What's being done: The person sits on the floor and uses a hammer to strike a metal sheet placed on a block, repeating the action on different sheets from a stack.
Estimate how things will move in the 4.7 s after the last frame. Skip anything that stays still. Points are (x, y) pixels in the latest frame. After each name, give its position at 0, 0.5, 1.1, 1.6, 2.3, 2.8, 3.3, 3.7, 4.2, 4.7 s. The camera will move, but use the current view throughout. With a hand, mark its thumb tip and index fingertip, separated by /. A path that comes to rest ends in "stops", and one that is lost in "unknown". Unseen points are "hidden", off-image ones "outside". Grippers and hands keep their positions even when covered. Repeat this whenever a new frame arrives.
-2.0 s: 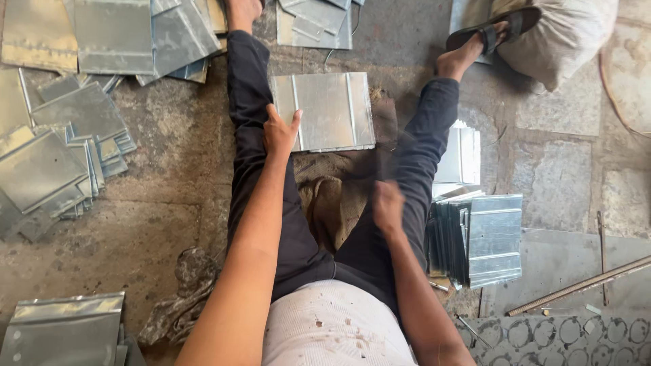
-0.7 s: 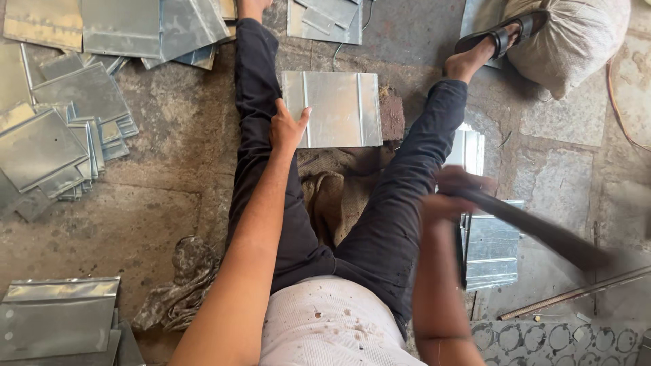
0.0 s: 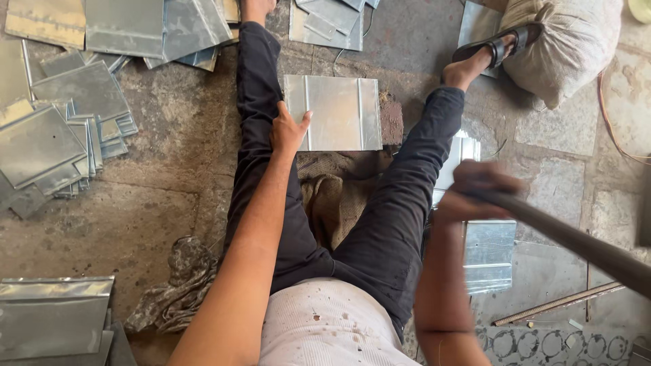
hammer: (575, 239) (537, 108) (421, 103) (392, 137) (377, 135) (563, 204) (536, 103) (391, 122) (575, 157) (457, 55)
ribbed metal sheet: (333, 113) (334, 113) (330, 114) (333, 118) (333, 121) (334, 123) (336, 125) (341, 120) (337, 125) (337, 126)
left hand: (310, 112)/(285, 107) (311, 114)/(286, 107) (308, 117)/(280, 106) (309, 118)/(284, 112) (311, 123)/(284, 114) (314, 124)/(287, 122) (315, 125)/(285, 118) (322, 126)/(290, 115) (315, 127)/(285, 119) (315, 125)/(286, 119)
right hand: (490, 200)/(479, 171) (477, 175)/(462, 160) (415, 161)/(405, 170) (389, 167)/(387, 171) (394, 166)/(395, 169) (488, 187)/(470, 162) (478, 163)/(468, 153) (398, 150)/(394, 157) (500, 165)/(483, 144) (435, 130)/(420, 137)

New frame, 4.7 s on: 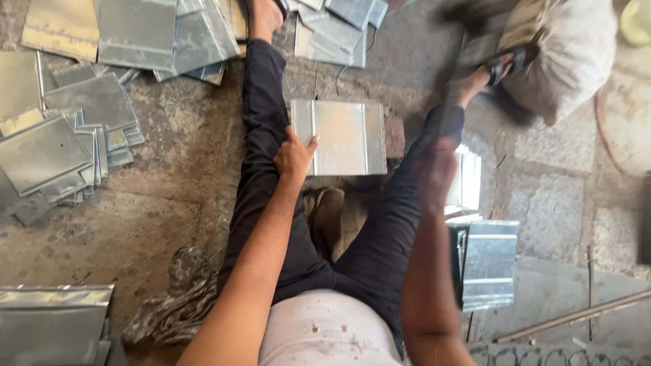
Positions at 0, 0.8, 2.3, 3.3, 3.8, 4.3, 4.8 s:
hammer: (455, 71) (448, 87) (471, 127) (412, 155) (400, 157) (408, 161) (383, 151)
ribbed metal sheet: (339, 137) (337, 138) (329, 122) (329, 120) (324, 122) (322, 120) (306, 118)
left hand: (317, 137)/(289, 131) (316, 135)/(286, 128) (310, 125)/(287, 124) (308, 120)/(285, 120) (304, 120)/(279, 117) (304, 122)/(279, 122) (285, 126)/(258, 125)
right hand: (434, 143)/(420, 149) (437, 143)/(418, 151) (429, 172)/(410, 176) (396, 182)/(388, 189) (394, 188)/(382, 194) (390, 190)/(380, 196) (383, 190)/(378, 200)

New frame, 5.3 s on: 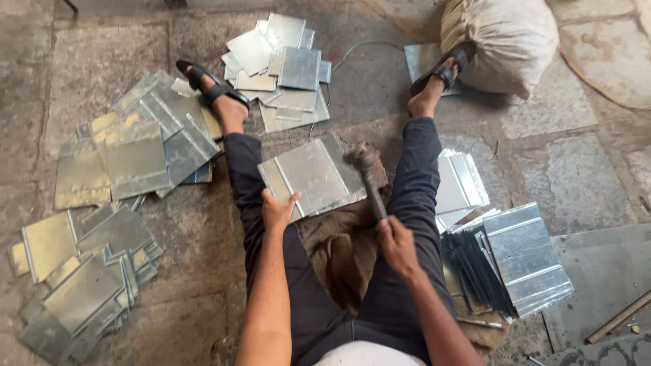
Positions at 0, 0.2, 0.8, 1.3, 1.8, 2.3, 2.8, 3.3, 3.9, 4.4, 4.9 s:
hammer: (372, 190) (390, 191) (382, 183) (367, 199) (365, 205) (380, 202) (383, 206) (378, 199) (379, 168) (371, 183) (356, 181)
ribbed metal sheet: (309, 178) (310, 176) (307, 174) (306, 175) (292, 172) (316, 173) (311, 173) (294, 158) (302, 154) stops
left hand: (298, 194)/(270, 191) (298, 191)/(271, 188) (294, 188)/(266, 185) (294, 189)/(266, 188) (268, 192)/(259, 194) (306, 194)/(290, 194) (292, 174)/(272, 176) (291, 167)/(264, 176) (296, 155)/(263, 163) stops
right hand: (383, 221)/(381, 231) (392, 219)/(388, 229) (382, 214)/(379, 224) (377, 228)/(377, 239) (381, 226)/(375, 241) (387, 225)/(382, 239) (385, 226)/(384, 241) (385, 222)/(382, 234) (384, 195)/(384, 208) (374, 207)/(374, 219) (371, 205)/(372, 215)

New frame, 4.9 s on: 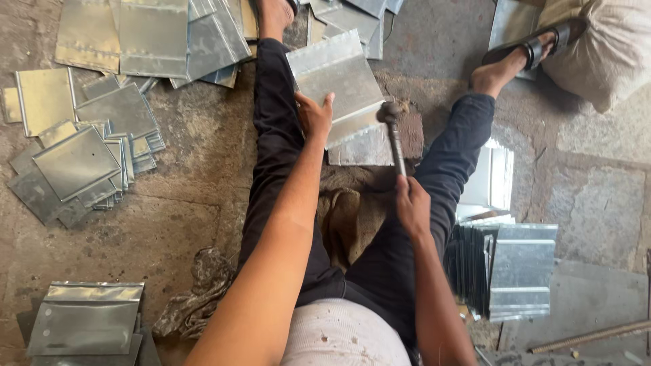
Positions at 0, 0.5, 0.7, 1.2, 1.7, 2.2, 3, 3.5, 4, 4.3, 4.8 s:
hammer: (396, 145) (394, 155) (384, 150) (399, 156) (376, 153) (387, 161) (366, 176) (399, 153) (416, 142) (411, 155) (417, 173)
ribbed metal sheet: (339, 89) (342, 89) (342, 91) (343, 88) (345, 88) (346, 87) (353, 95) (335, 95) (339, 98) (330, 101) (340, 124)
left hand: (333, 95)/(295, 92) (335, 96)/(304, 95) (336, 96)/(304, 94) (338, 94)/(307, 94) (336, 96)/(308, 96) (326, 95)/(310, 96) (331, 101)/(310, 100) (325, 103)/(296, 102) (327, 107)/(296, 106) (321, 110)/(292, 113) (315, 144)/(280, 125)
right hand: (403, 177)/(399, 188) (392, 189)/(388, 199) (391, 184)/(388, 194) (395, 189)/(392, 200) (390, 187)/(386, 196) (383, 199)/(380, 209) (377, 204)/(377, 216) (407, 180)/(407, 187) (413, 179)/(408, 189) (415, 183)/(408, 196) (407, 195)/(404, 206)

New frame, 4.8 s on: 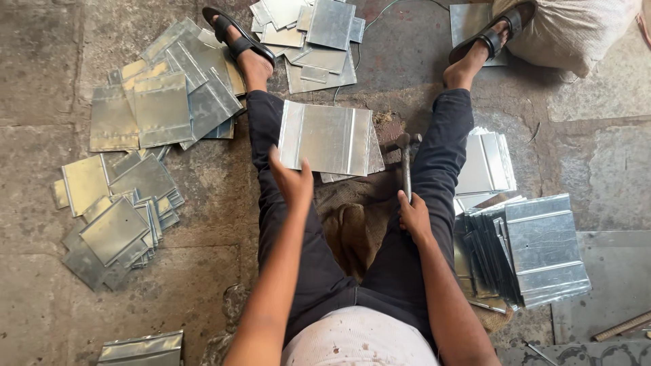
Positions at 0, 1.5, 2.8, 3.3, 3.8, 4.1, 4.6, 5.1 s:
hammer: (406, 169) (380, 173) (377, 172) (547, 243) (477, 122) (511, 224) (563, 167) (410, 139)
ribbed metal sheet: (325, 138) (332, 132) (334, 130) (335, 134) (336, 135) (336, 134) (336, 135) (345, 133)
left hand: (307, 159)/(274, 148) (315, 148)/(298, 143) (313, 149)/(292, 139) (314, 148)/(294, 139) (314, 150)/(297, 143) stops
right hand: (400, 191)/(401, 203) (387, 199)/(385, 213) (394, 198)/(391, 208) (463, 225)/(447, 203) (458, 197)/(452, 183) (442, 201)/(428, 189) (501, 203)/(478, 192) (416, 182)/(408, 196)

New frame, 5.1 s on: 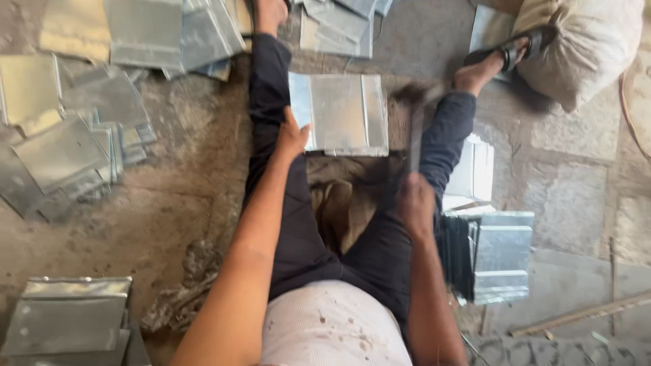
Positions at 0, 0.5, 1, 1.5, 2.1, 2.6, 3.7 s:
hammer: (416, 132) (397, 151) (576, 225) (438, 115) (387, 134) (420, 148) (551, 138)
ribbed metal sheet: (337, 112) (333, 121) stops
left hand: (305, 127)/(283, 108) (304, 133)/(285, 118) (312, 138)/(288, 122) (311, 136)/(291, 124) (310, 137)/(291, 129) stops
right hand: (415, 178)/(402, 190) (390, 186)/(388, 190) (494, 215)/(469, 197) (433, 175)/(422, 187) (398, 173)/(393, 185) (402, 177)/(397, 178) (495, 179)/(475, 155)

